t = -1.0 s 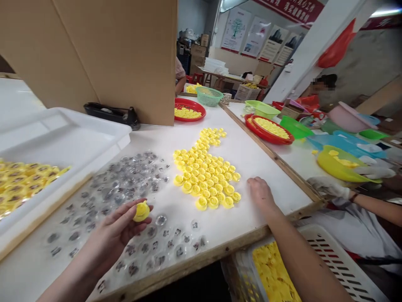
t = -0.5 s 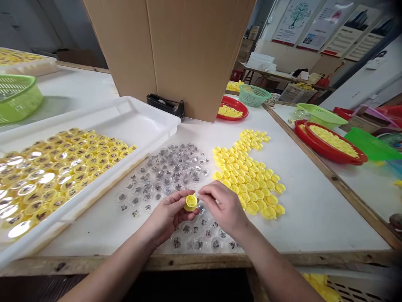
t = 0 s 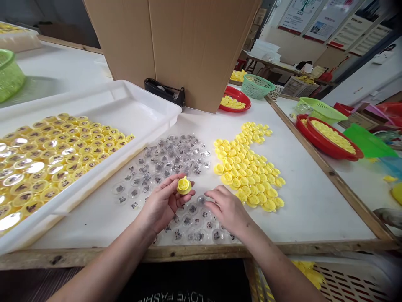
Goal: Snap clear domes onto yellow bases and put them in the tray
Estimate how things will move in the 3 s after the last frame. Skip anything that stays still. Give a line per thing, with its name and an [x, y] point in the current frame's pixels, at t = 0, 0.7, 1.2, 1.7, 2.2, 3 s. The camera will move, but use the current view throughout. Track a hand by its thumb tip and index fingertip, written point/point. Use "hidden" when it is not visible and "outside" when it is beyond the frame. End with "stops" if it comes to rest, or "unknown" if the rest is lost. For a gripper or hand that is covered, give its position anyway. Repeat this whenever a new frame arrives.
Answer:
yellow plastic base: [184, 185] [188, 189] stops
clear printed dome: [202, 200] [204, 178] [195, 190] stops
left hand: [180, 181]/[184, 176] [185, 184]/[186, 181] [187, 188]/[191, 184] [186, 187]/[187, 184] [189, 190]/[193, 182] [192, 191]/[194, 182]
right hand: [210, 201]/[206, 198] [207, 182]/[202, 183] [197, 193]/[186, 184] [198, 196]/[194, 188] [196, 194]/[189, 185] [200, 194]/[192, 186]

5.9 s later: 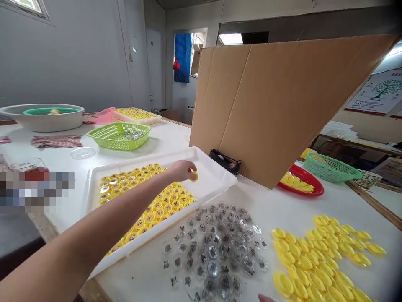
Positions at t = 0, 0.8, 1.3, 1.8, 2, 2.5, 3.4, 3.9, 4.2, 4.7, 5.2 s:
yellow plastic base: [193, 176] [190, 192] stops
clear printed dome: [193, 175] [190, 192] stops
yellow plastic base: [283, 284] [283, 284] [283, 287] [240, 276] [241, 275] [242, 276] [244, 283] [249, 289] stops
clear printed dome: hidden hidden hidden hidden [259, 265] [265, 297] [251, 285] [254, 294] stops
left hand: [200, 177]/[196, 175] [191, 190]/[193, 188] [232, 249]/[228, 238] [248, 277]/[243, 267] [245, 275]/[242, 262] [246, 275]/[243, 265] [250, 282]/[249, 272] [254, 290]/[252, 275] [257, 291]/[253, 281] [256, 292]/[252, 281] [258, 297]/[254, 281]

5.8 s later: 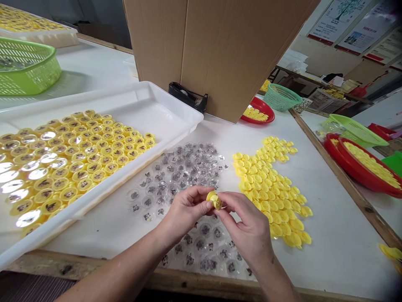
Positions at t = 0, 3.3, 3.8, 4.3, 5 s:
yellow plastic base: [214, 200] [145, 120] [145, 131] hidden hidden
clear printed dome: [218, 202] [145, 119] [145, 130] hidden hidden
yellow plastic base: hidden hidden hidden [257, 202] [201, 202]
left hand: [217, 202]/[216, 193] [150, 118]/[145, 119] [145, 130]/[148, 128] [186, 174]/[188, 166] [205, 200]/[205, 197]

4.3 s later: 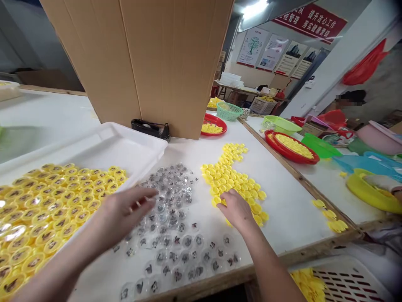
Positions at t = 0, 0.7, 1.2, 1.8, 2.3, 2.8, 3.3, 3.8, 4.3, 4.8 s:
yellow plastic base: [223, 202] [175, 218] [170, 212] [174, 217] [176, 221] [176, 219] [177, 220] [178, 222] [175, 221] [174, 219]
clear printed dome: hidden hidden [191, 202] [182, 215] [180, 219] [179, 219] [180, 219] [181, 223] [177, 221] [175, 216]
left hand: [154, 199]/[156, 192] [176, 215]/[179, 212] [167, 208]/[171, 205] [173, 214]/[176, 208] [176, 218]/[175, 215] [177, 218]/[176, 215] [177, 220]/[177, 215] [178, 223]/[178, 217] [175, 220]/[178, 215] [177, 224]/[179, 214]
right hand: [222, 202]/[221, 203] [188, 211]/[190, 204] [192, 203]/[190, 198] [185, 220]/[178, 213] [180, 225]/[178, 217] [184, 222]/[176, 214] [184, 224]/[178, 215] [184, 226]/[177, 218] [182, 227]/[175, 216] [182, 228]/[181, 215]

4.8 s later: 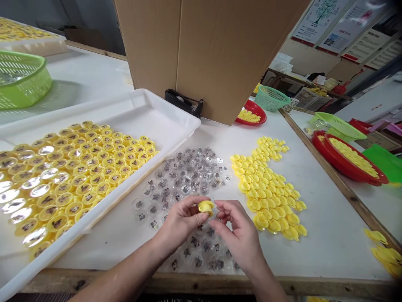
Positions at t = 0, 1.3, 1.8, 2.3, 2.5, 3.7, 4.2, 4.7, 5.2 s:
yellow plastic base: [205, 207] [156, 128] [136, 131] [138, 135] hidden hidden hidden hidden hidden
clear printed dome: [207, 205] [157, 126] [136, 130] [138, 134] hidden hidden hidden hidden hidden
yellow plastic base: hidden hidden hidden hidden hidden [202, 202] [206, 206] [210, 210] [211, 212]
clear printed dome: hidden hidden hidden hidden hidden [219, 186] [219, 210] [213, 210] [214, 214]
left hand: [212, 216]/[211, 203] [159, 133]/[155, 129] [142, 130]/[140, 130] [142, 127]/[141, 129] [150, 122]/[149, 117] [202, 194]/[205, 194] [207, 203]/[210, 197] [212, 207]/[210, 203] [215, 213]/[216, 205]

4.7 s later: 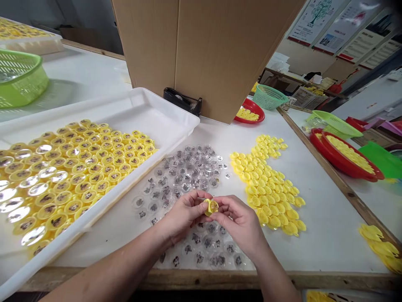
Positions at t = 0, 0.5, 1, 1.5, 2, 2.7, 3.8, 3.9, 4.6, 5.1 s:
yellow plastic base: [210, 206] [211, 208] [211, 205] [209, 205] [207, 205] [211, 209] [130, 129] [133, 130] hidden hidden
clear printed dome: [214, 206] [215, 210] [214, 208] [213, 207] [210, 205] [211, 206] [130, 128] [133, 129] hidden hidden
yellow plastic base: hidden hidden hidden hidden hidden hidden hidden hidden [256, 204] [222, 213]
left hand: [212, 203]/[211, 199] [216, 208]/[216, 202] [214, 209]/[215, 196] [214, 208]/[214, 197] [213, 206]/[215, 199] [216, 215]/[212, 207] [137, 127]/[134, 127] [136, 127]/[135, 127] [220, 215]/[222, 209] [222, 205]/[222, 201]
right hand: [214, 213]/[212, 202] [214, 217]/[214, 207] [217, 212]/[214, 204] [215, 213]/[212, 203] [212, 211]/[207, 204] [214, 214]/[214, 210] unknown

